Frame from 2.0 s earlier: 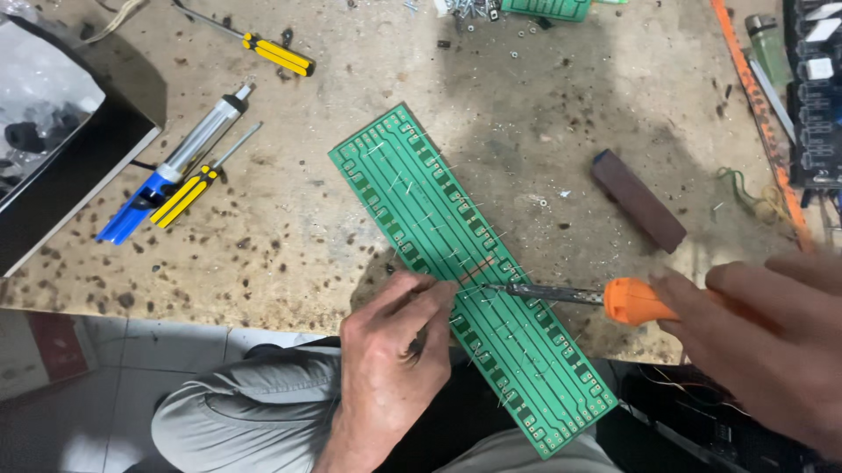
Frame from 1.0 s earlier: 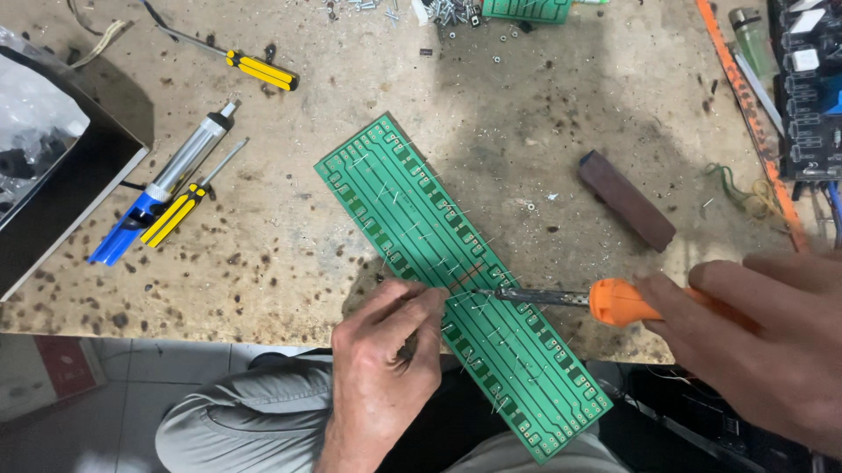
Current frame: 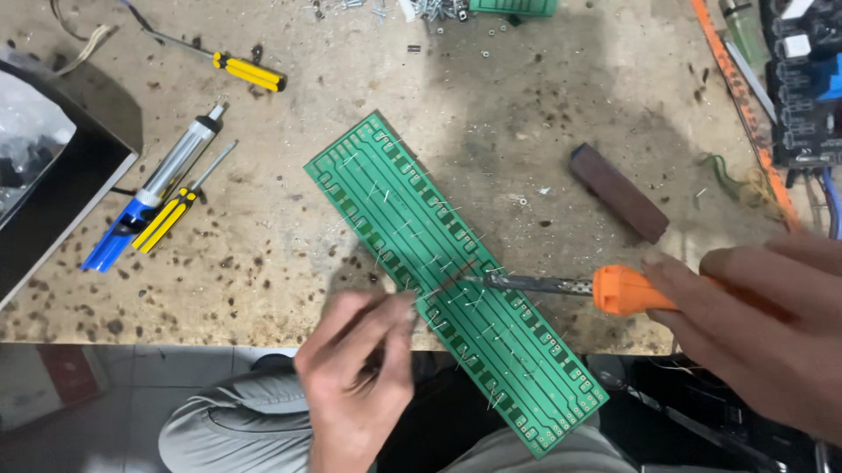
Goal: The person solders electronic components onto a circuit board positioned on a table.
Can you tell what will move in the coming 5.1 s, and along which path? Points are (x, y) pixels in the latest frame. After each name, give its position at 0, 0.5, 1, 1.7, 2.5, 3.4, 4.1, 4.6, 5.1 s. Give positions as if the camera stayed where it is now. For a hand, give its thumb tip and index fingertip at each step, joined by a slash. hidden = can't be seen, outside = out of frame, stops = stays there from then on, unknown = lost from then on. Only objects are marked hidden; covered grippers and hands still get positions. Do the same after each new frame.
orange-handled soldering iron: (612, 289) (564, 301) (595, 288) (623, 272) (611, 276) (607, 277) (604, 281) (615, 277) (596, 270)
thin silver solder wire: (421, 297) hidden hidden (417, 309) (408, 317) (412, 309) (415, 305) (408, 307) (407, 298)
left hand: (407, 308)/(413, 296) (576, 382)/(581, 395) (564, 385)/(570, 369) (406, 320)/(412, 334) (396, 327)/(402, 320) (401, 323)/(408, 312) (405, 317)/(413, 306) (395, 319)/(403, 308) (389, 312)/(402, 296)
right hand: (663, 311)/(655, 266) (583, 357)/(597, 364) (584, 352)/(572, 330) (664, 306)/(649, 243) (653, 318)/(635, 253) (645, 314)/(631, 254) (632, 318)/(635, 263) (651, 307)/(646, 258) (627, 300)/(626, 251)

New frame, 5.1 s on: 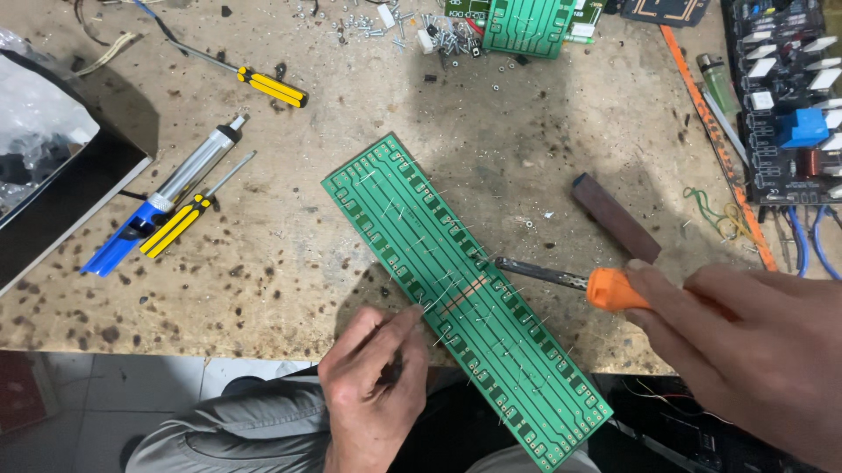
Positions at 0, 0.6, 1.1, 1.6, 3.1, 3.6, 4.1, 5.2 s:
orange-handled soldering iron: (605, 288) (601, 286) (600, 286) (610, 280) (613, 284) (586, 295) (583, 294) (579, 288)
thin silver solder wire: (426, 309) (429, 304) (431, 301) (424, 300) (419, 303) (408, 320) (404, 309) (394, 295)
left hand: (408, 323)/(423, 307) (422, 316)/(429, 303) (420, 311)/(431, 302) (410, 309)/(421, 296) (403, 314)/(419, 300) (394, 329)/(407, 321) (386, 324)/(402, 307) (375, 304)/(393, 304)
right hand: (635, 317)/(634, 270) (631, 313)/(626, 265) (631, 323)/(629, 268) (644, 312)/(635, 259) (651, 321)/(640, 263) (613, 323)/(615, 277) (612, 322)/(611, 281) (612, 308)/(605, 273)

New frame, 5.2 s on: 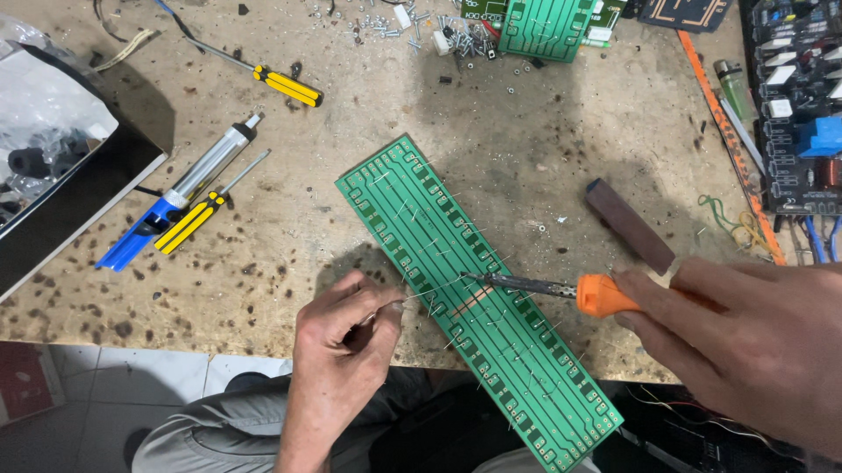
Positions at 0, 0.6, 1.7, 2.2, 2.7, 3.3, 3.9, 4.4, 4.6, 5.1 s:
orange-handled soldering iron: (595, 294) (596, 294) (596, 293) (594, 295) (600, 292) (594, 292) (579, 282) (615, 292) (615, 290) (608, 289)
thin silver solder wire: (407, 297) (407, 295) (408, 294) (412, 292) (399, 289) (419, 311) (427, 325) (456, 321) (454, 316) (456, 313)
left hand: (388, 306)/(406, 306) (388, 308)/(414, 296) (388, 307)/(418, 295) (394, 306)/(416, 302) (390, 295)/(405, 291) (403, 326)/(422, 307) (413, 334)/(429, 325) (441, 328)/(457, 320) stops
right hand: (628, 315)/(621, 280) (634, 330)/(621, 281) (629, 316)/(619, 272) (623, 320)/(620, 278) (630, 313)/(626, 271) (633, 327)/(623, 282) (636, 323)/(624, 259) (657, 332)/(638, 268) (654, 327)/(639, 266) (649, 319)/(636, 265)

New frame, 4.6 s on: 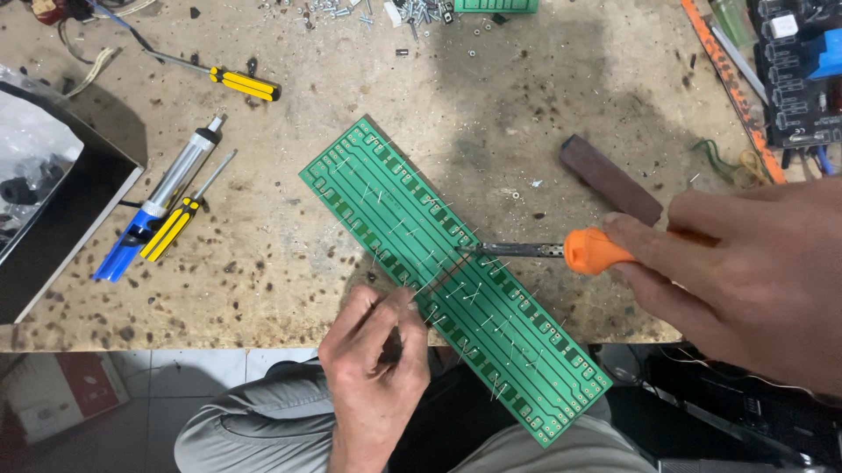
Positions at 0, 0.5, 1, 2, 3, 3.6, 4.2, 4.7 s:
orange-handled soldering iron: (583, 251) (576, 251) (574, 249) (576, 250) (571, 252) (587, 255) (551, 269) (552, 270)
thin silver solder wire: (416, 294) (419, 290) (428, 287) (426, 289) (429, 284) (407, 304) (402, 301) (409, 294)
left hand: (403, 305)/(416, 293) (409, 304)/(416, 292) (413, 298)/(425, 289) (412, 299)/(423, 299) (413, 297)/(427, 287) (397, 318)/(406, 337) (394, 312)/(401, 300) (403, 308)/(407, 293)
right hand: (625, 286)/(606, 224) (619, 278)/(603, 223) (620, 278)/(598, 221) (659, 279)/(622, 250) (622, 276)/(609, 238) (633, 273)/(612, 226) (583, 287)/(580, 250) (586, 295)/(580, 243)

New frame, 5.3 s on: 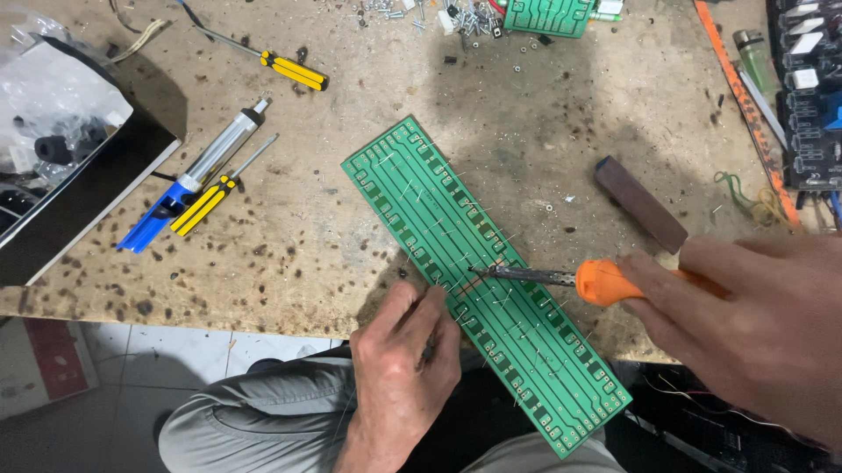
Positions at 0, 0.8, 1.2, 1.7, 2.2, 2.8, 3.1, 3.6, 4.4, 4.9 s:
orange-handled soldering iron: (593, 281) (588, 284) (586, 285) (600, 283) (570, 277) (570, 276) (569, 277) (569, 276) (576, 275) (558, 281)
thin silver solder wire: (447, 290) (442, 287) (393, 304) (395, 303) (397, 303) (399, 302) (402, 302) (406, 299) (388, 304) (394, 307)
left hand: (434, 303)/(447, 293) (438, 302)/(443, 287) (386, 317)/(384, 299) (398, 302)/(390, 289) (404, 293)/(399, 282) (403, 295)/(403, 282) (405, 290)/(407, 276) (411, 288)/(414, 275) (392, 297)/(392, 286) (397, 298)/(399, 286)
right hand: (624, 310)/(626, 256) (619, 311)/(630, 262) (612, 307)/(623, 258) (644, 305)/(635, 253) (607, 303)/(619, 280) (597, 301)/(604, 253) (598, 301)/(598, 255) (597, 299)/(617, 276) (614, 291)/(610, 248) (593, 307)/(601, 277)

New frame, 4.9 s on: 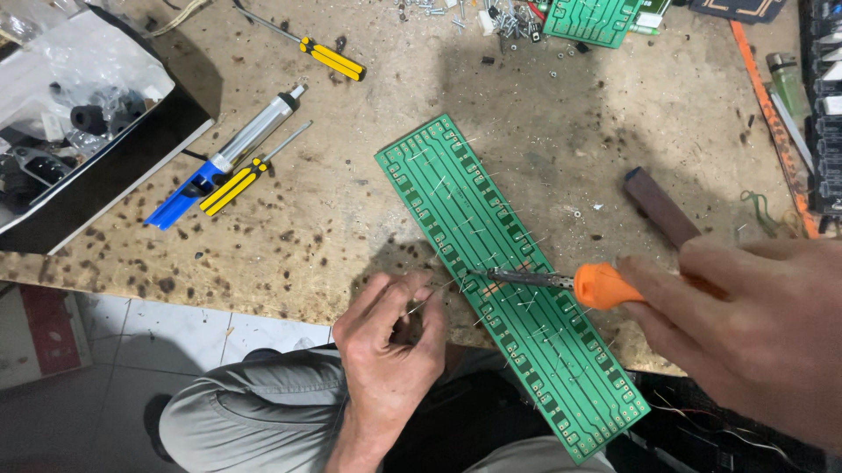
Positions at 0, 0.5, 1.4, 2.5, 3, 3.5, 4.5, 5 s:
orange-handled soldering iron: (592, 285) (592, 285) (599, 283) (596, 279) (608, 279) (607, 278) (579, 254) (591, 269)
thin silver solder wire: (425, 300) (428, 298) (427, 296) (429, 293) (440, 287) (441, 287) hidden hidden
left hand: (427, 291)/(433, 279) (431, 291)/(436, 279) (433, 288)/(436, 277) (437, 281)/(442, 269) (458, 276)/(453, 259) (459, 273)/(460, 260) (518, 348)/(509, 334) (584, 359)/(587, 347)
right hand: (628, 312)/(637, 283) (620, 305)/(624, 261) (636, 304)/(626, 257) (637, 306)/(651, 287) (637, 304)/(640, 258) (633, 308)/(638, 257) (619, 308)/(600, 230) (599, 338)/(596, 334)

